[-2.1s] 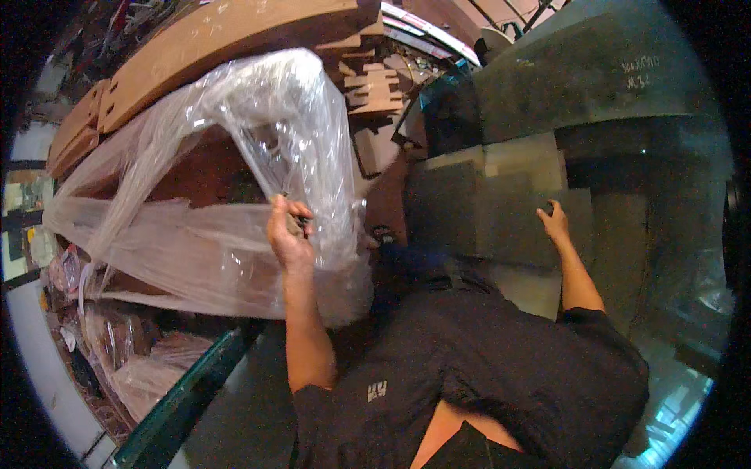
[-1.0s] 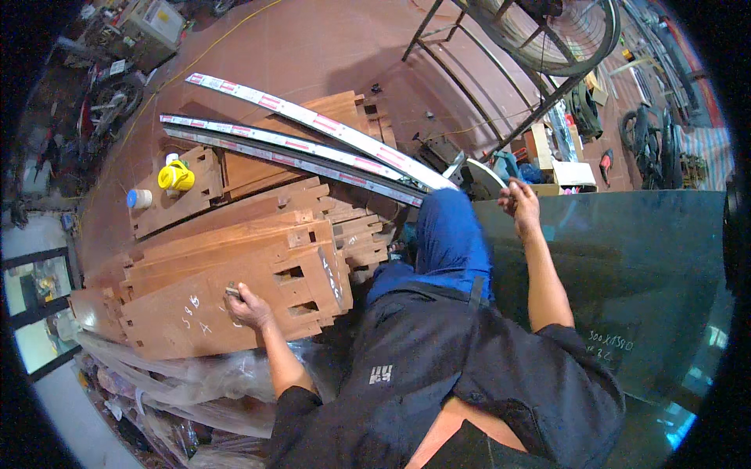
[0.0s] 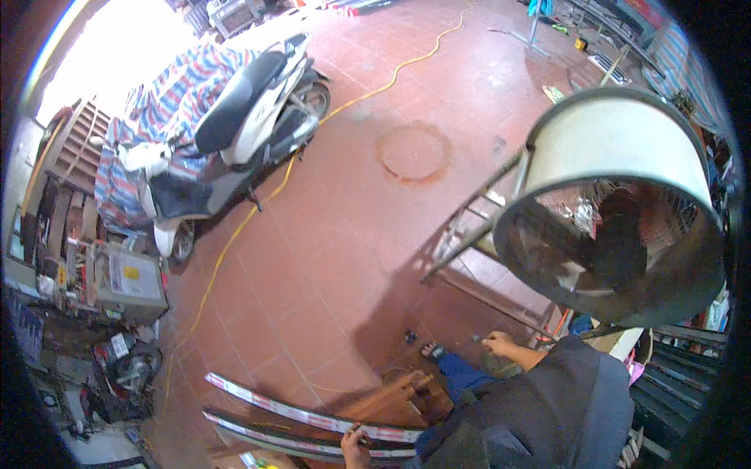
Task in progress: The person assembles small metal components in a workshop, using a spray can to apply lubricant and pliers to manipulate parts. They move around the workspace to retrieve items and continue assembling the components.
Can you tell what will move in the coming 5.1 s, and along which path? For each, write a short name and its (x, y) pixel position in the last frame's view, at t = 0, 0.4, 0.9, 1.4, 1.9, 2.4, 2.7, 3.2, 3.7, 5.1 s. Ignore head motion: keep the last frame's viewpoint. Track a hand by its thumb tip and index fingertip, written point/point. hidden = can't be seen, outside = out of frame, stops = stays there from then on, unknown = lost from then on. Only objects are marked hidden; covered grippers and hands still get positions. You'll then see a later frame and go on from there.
small brass T-shaped hinge part: (361, 439) (280, 296) (350, 39) outside outside outside outside outside outside outside
left hand: (357, 429)/(360, 425) (265, 288)/(274, 279) (344, 34)/(348, 35) outside outside outside outside outside outside outside
right hand: (482, 342)/(486, 339) (373, 211)/(374, 213) (486, 184)/(489, 192) (465, 61)/(465, 67) (488, 87)/(483, 90) (527, 12)/(526, 14) (521, 26)/(518, 26) outside/(515, 2) outside outside

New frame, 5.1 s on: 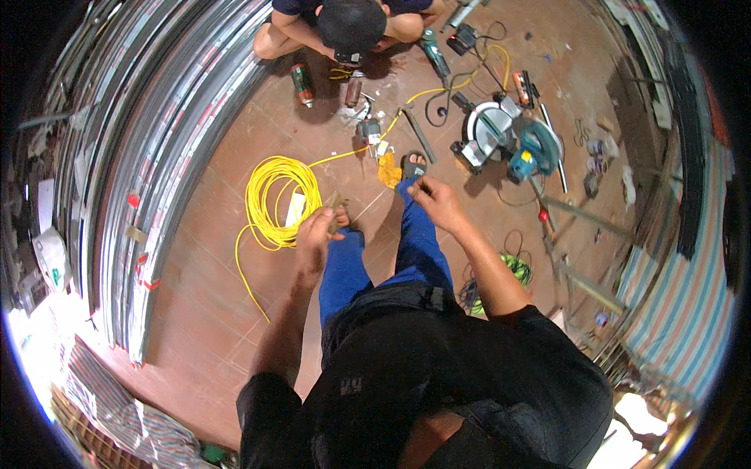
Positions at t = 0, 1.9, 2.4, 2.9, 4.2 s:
small brass T-shaped hinge part: (336, 211) (307, 104) hidden hidden hidden
green and orange spray can: (303, 84) (332, 95) (335, 99) (333, 99) (327, 104)
left hand: (326, 212)/(341, 211) (313, 110)/(309, 104) (320, 107)/(329, 102) (328, 110)/(338, 104) (329, 105)/(339, 104)
right hand: (413, 193)/(419, 193) (338, 110)/(318, 95) (320, 93)/(326, 74) (318, 101)/(319, 77) (321, 106)/(310, 91)

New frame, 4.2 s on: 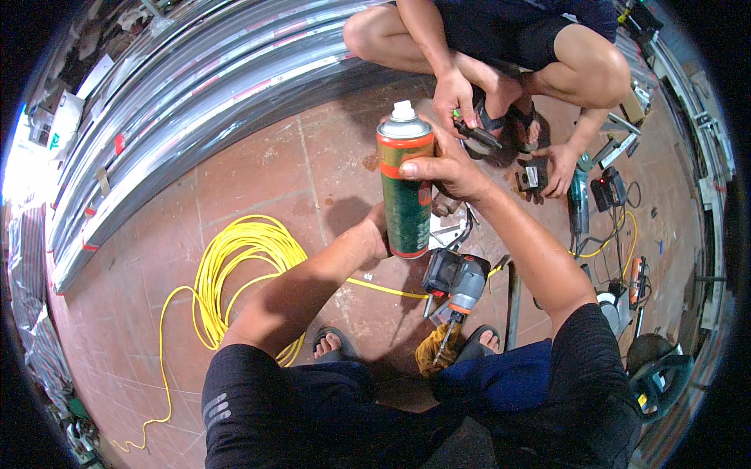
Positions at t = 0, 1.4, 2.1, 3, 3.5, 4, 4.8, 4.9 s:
small brass T-shaped hinge part: hidden (372, 144) (382, 155) (390, 160) (385, 167) (385, 164) (369, 176) (372, 176)
green and orange spray can: (406, 185) (402, 149) (406, 156) (415, 155) (418, 158) (417, 156) (415, 134) (411, 134)
left hand: (411, 186)/(430, 194) (387, 154)/(381, 150) (397, 174)/(374, 148) (391, 162)/(392, 172) (369, 144)/(394, 156) (368, 143)/(394, 154) (371, 179)/(376, 183) (374, 181)/(379, 185)
right hand: (402, 166)/(394, 124) (399, 166)/(390, 128) (404, 173)/(393, 136) (412, 171)/(402, 132) (416, 176)/(405, 136) (412, 173)/(407, 134) (406, 136)/(424, 108) (404, 134)/(423, 104)

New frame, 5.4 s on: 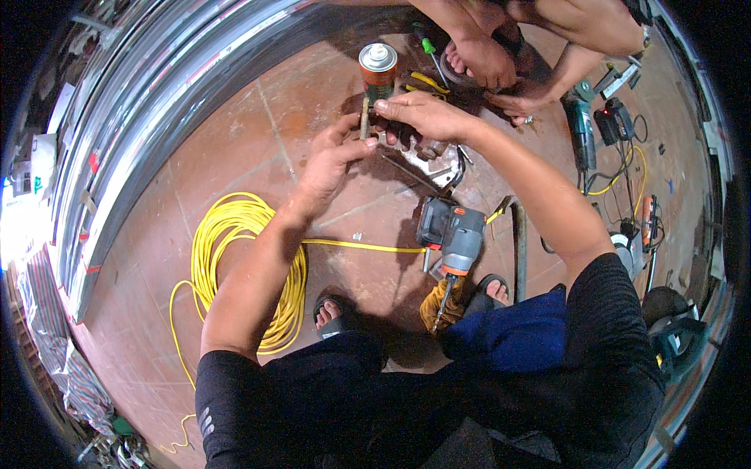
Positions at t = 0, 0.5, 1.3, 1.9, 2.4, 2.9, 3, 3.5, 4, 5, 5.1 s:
small brass T-shaped hinge part: (365, 120) (380, 100) (382, 129) (370, 128) (381, 109) (384, 136) (385, 139) (392, 140) (388, 137) (394, 107) (391, 111)
left hand: (370, 137)/(374, 126) (364, 117)/(378, 101) (371, 130)/(374, 123) (358, 116)/(382, 111) (379, 118)/(396, 127) (407, 147)/(396, 117) (410, 148)/(396, 116) (414, 154)/(399, 127) (415, 148)/(401, 128) (397, 121)/(400, 118) (390, 118)/(396, 118)
right hand: (379, 102)/(384, 123) (407, 96)/(390, 123) (387, 140)/(380, 163) (385, 113)/(402, 111) (395, 95)/(398, 112) (398, 109)/(396, 137) (400, 108)/(398, 138) (404, 113)/(405, 143) (401, 109)/(398, 138) (410, 87)/(396, 114) (407, 92)/(396, 115)

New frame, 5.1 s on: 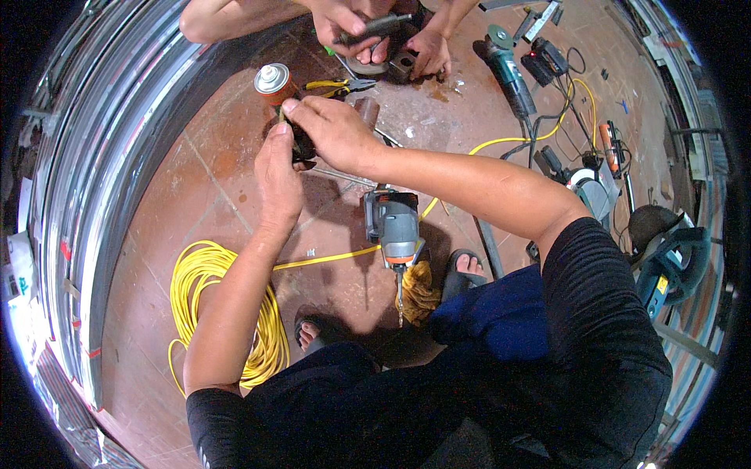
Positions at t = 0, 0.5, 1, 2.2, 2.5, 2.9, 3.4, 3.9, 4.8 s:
small brass T-shaped hinge part: (290, 124) (289, 131) (292, 118) (294, 107) (301, 95) (286, 80) (301, 98) (308, 114) (302, 118)
left hand: (289, 131)/(300, 129) (306, 134)/(283, 114) (306, 126)/(290, 110) (326, 125)/(273, 69) (321, 110)/(276, 64) (291, 94)/(300, 80) (291, 90)/(313, 86) (276, 98)/(314, 100) (290, 101)/(307, 95)
right hand: (293, 101)/(298, 127) (294, 95)/(293, 127) (300, 86)/(299, 115) (299, 66)/(281, 92) (312, 50)/(297, 71) (295, 52)/(301, 77) unknown

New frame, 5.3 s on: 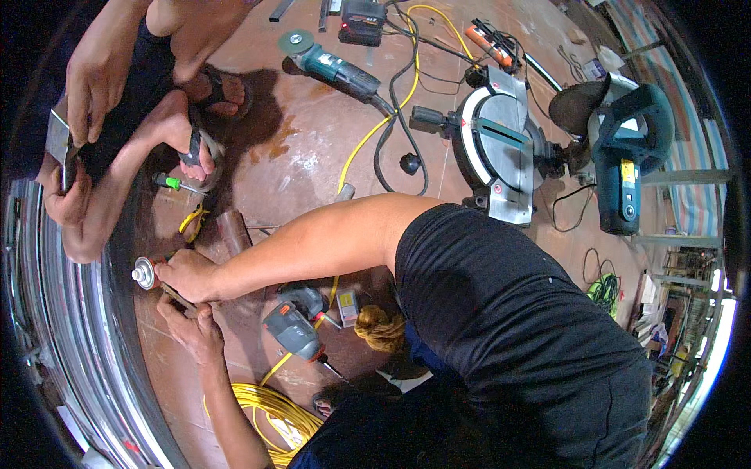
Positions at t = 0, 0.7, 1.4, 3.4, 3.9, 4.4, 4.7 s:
small brass T-shaped hinge part: (180, 300) (205, 288) (209, 297) hidden hidden hidden hidden
left hand: (206, 306)/(168, 289) (186, 289)/(210, 271) (192, 298)/(213, 284) unknown
right hand: (159, 275)/(174, 283) (194, 203)/(210, 217) (198, 191)/(211, 199) unknown

